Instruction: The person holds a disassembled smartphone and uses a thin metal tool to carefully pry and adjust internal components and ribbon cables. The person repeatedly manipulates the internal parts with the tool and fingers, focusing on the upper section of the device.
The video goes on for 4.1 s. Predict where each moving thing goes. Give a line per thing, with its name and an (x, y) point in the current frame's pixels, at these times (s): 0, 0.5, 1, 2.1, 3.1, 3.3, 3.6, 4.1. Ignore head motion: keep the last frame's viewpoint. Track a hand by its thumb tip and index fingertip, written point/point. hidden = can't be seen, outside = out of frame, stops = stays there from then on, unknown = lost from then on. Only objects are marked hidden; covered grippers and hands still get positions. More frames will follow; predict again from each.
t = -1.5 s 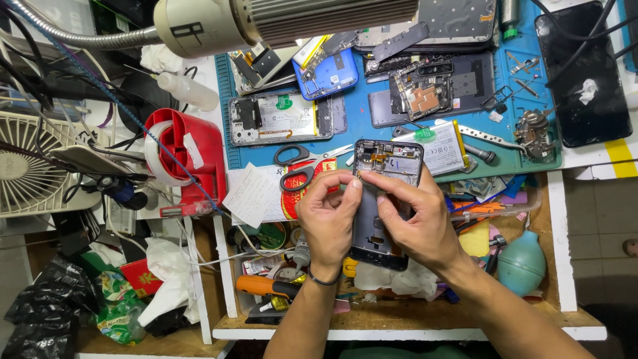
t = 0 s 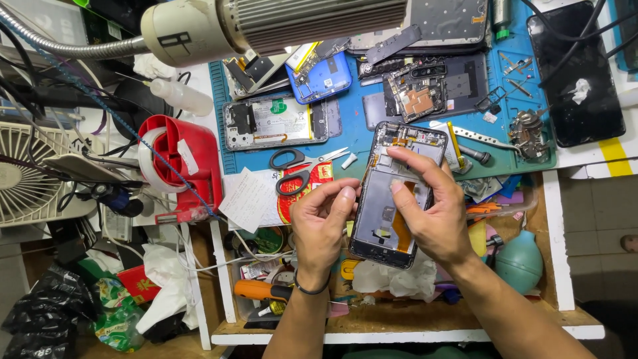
disassembled black smartphone: (398, 195) (396, 195) (393, 199) (390, 201) (390, 200) (391, 200) (387, 204) (387, 206)
left hand: (351, 191)/(353, 180) (357, 195)/(354, 185) (351, 191)/(352, 191) (349, 190)/(350, 198) (348, 200)/(348, 193) (349, 196)/(350, 192) (348, 191)/(346, 190) (341, 193)/(344, 196)
right hand: (398, 186)/(391, 153) (395, 191)/(392, 158) (390, 194)/(387, 163) (390, 195)/(389, 161) (390, 196)/(391, 159) (391, 196)/(392, 159) (384, 202)/(381, 170) (383, 203)/(380, 174)

